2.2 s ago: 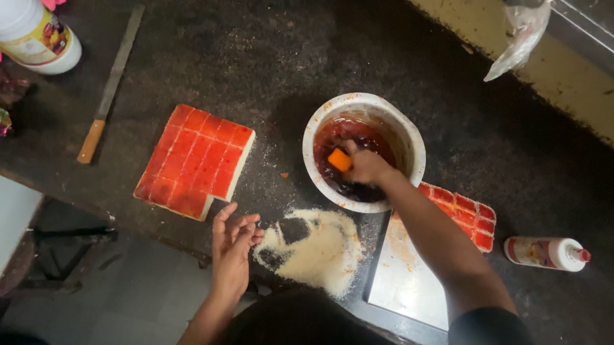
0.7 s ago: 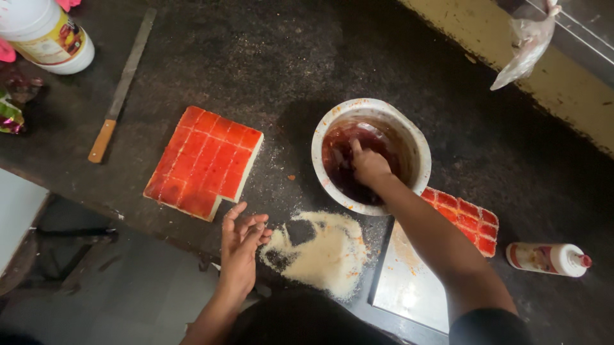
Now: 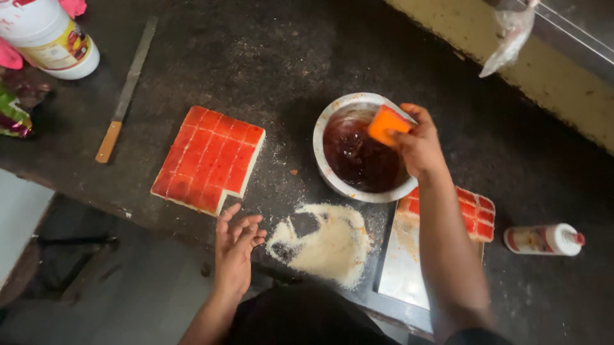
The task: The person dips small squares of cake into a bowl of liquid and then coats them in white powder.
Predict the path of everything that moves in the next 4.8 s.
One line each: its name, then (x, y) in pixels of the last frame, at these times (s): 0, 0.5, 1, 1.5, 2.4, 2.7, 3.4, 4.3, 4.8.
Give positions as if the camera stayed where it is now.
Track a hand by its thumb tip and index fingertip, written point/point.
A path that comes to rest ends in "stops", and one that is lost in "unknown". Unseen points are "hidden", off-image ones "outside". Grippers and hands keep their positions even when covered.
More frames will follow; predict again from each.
red-topped cake square: (388, 126) (382, 137) (331, 221) (326, 226) (329, 219) (369, 248) (432, 256) (465, 250) (465, 250)
red-topped cake square: (236, 180) (236, 180) (236, 180) (236, 180) (236, 180) (236, 180) (236, 180) (236, 180) (193, 182)
left hand: (251, 226)/(238, 207) (221, 225)/(217, 203) (212, 224)/(217, 206) (259, 232)/(262, 209) unknown
right hand: (391, 136)/(400, 110) (376, 143)/(398, 130) (323, 226)/(343, 209) (314, 235)/(345, 220) (317, 235)/(340, 230) (373, 263)/(360, 259) (440, 267)/(467, 254) (295, 242)/(305, 214) (204, 205)/(221, 164)

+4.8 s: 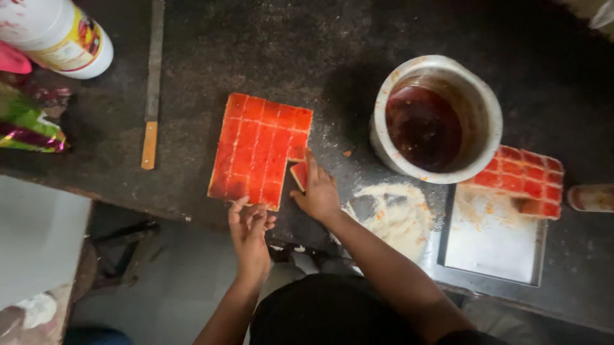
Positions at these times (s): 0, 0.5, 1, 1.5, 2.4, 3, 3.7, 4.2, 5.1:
red-topped cake square: (300, 175) (428, 119) (424, 130) (427, 130) (418, 128) (511, 78) (452, 114) (433, 230) (404, 204)
left hand: (261, 214)/(247, 199) (304, 210)/(289, 192) (333, 227)/(312, 209) (328, 230)/(306, 213) (323, 219)/(304, 201) (321, 214)/(302, 195) (284, 206)/(277, 185) (295, 203)/(292, 180) (351, 221)/(340, 198)
right hand: (296, 192)/(312, 150) (418, 130)/(429, 92) (426, 135)/(427, 98) (419, 135)/(424, 92) (418, 133)/(421, 97) (503, 89)/(507, 66) (455, 117)/(458, 105) (426, 229)/(452, 228) (406, 207)/(424, 190)

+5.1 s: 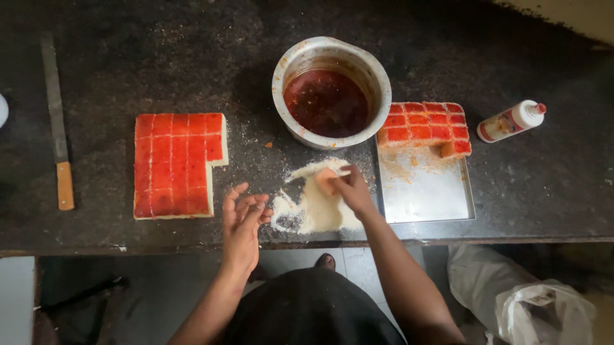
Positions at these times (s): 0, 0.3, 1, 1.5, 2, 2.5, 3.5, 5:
red-topped cake square: (327, 181) (325, 182) (399, 173) (438, 145) stops
red-topped cake square: (214, 148) (214, 148) (214, 148) (214, 148) (214, 148) (221, 146) (327, 110) (329, 94)
left hand: (258, 204)/(246, 186) (250, 199)/(240, 179) (263, 187)/(256, 167) (323, 184)/(312, 164) (312, 189)/(297, 168) (197, 217)/(181, 202) (233, 214)/(208, 205) (241, 216)/(210, 201)
right hand: (330, 184)/(345, 165) (327, 186)/(341, 167) (402, 176)/(420, 169) (422, 153)/(456, 151) (425, 157)/(456, 154) (225, 163)/(236, 126) (331, 122)/(327, 89) (331, 99)/(330, 65)

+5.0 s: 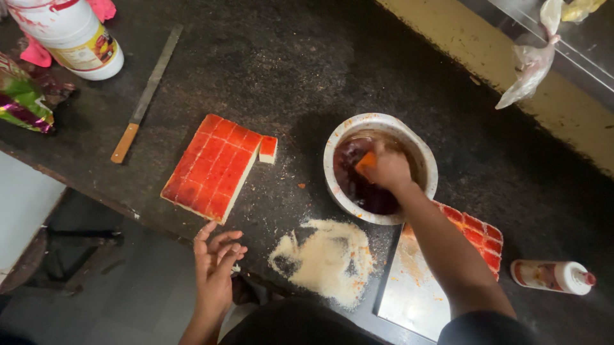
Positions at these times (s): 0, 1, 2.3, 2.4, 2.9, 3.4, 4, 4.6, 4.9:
red-topped cake square: (366, 165) (365, 157) (307, 237) (308, 237) (325, 248) (398, 254) (443, 249) (440, 258) (437, 255)
left hand: (235, 249)/(215, 223) (226, 232)/(217, 205) (224, 226)/(230, 198) (227, 226)/(232, 198) (260, 245)/(259, 215) (279, 244)/(277, 215) (314, 254)/(311, 224) (317, 255)/(313, 225) (322, 259)/(318, 228)
right hand: (366, 170)/(377, 140) (381, 152)/(385, 143) (299, 249)/(326, 229) (304, 243)/(326, 234) (325, 249)/(350, 234) (398, 247)/(427, 253) (427, 254)/(459, 263) (414, 254)/(464, 268) (418, 253)/(456, 265)

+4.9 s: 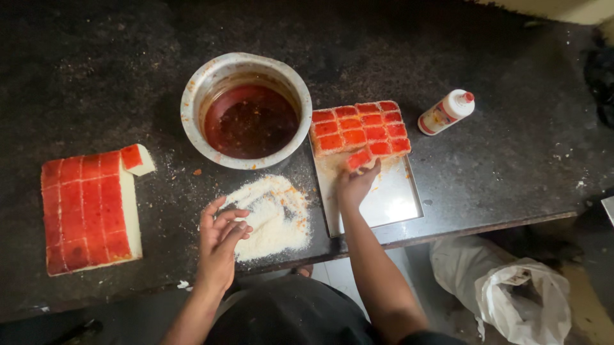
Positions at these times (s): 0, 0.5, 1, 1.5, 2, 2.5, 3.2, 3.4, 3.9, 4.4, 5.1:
red-topped cake square: (359, 160) (359, 152) (359, 153) (362, 154) (373, 156) stops
red-topped cake square: (134, 158) (134, 158) (134, 158) (134, 158) (134, 158) (135, 165) (230, 139) (253, 133) (254, 134) (256, 136) (241, 133)
left hand: (242, 226)/(225, 200) (235, 233)/(217, 209) (243, 234)/(222, 208) (258, 239)/(236, 213) (190, 251)/(168, 233) (115, 291)/(102, 277) (163, 263)/(140, 247) (171, 266)/(144, 250) (168, 258)/(145, 243) (165, 252)/(143, 236) (160, 243)/(142, 225)
right hand: (343, 168)/(378, 160) (341, 166)/(379, 156) (343, 172)/(374, 159) (345, 172)/(379, 155) (233, 222)/(236, 191) (141, 165)/(158, 134) (254, 137)/(234, 108) (255, 142)/(243, 114) (253, 143)/(241, 112) (267, 142)/(248, 106) (243, 138)/(243, 111)

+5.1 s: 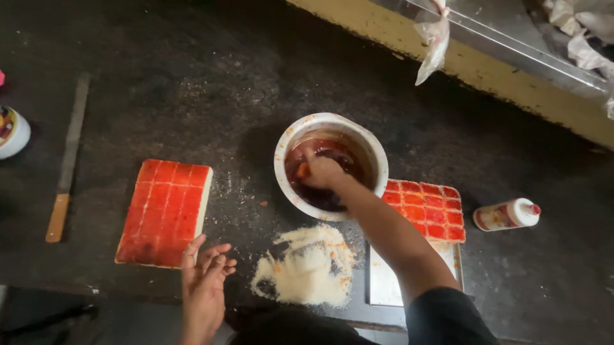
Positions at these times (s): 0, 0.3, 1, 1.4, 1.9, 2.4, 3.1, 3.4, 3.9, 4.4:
red-topped cake square: (303, 171) (307, 170) (315, 169) (319, 168) (338, 146) (292, 202) (271, 251) (272, 247) (303, 244) (369, 246)
left hand: (219, 259)/(206, 236) (226, 258)/(212, 236) (225, 258)/(210, 236) (221, 261)/(205, 240) (228, 267)/(211, 243) (192, 277)/(185, 253) (185, 271)/(188, 243) (187, 269)/(189, 242) (212, 273)/(207, 245) (256, 277)/(249, 249)
right hand: (305, 176)/(310, 151) (316, 171)/(317, 156) (317, 171)/(315, 149) (324, 160)/(330, 140) (347, 146)/(347, 135) (302, 213)/(312, 194) (284, 250)/(295, 243) (271, 256)/(297, 235) (307, 242)/(320, 235) (369, 241)/(386, 232)

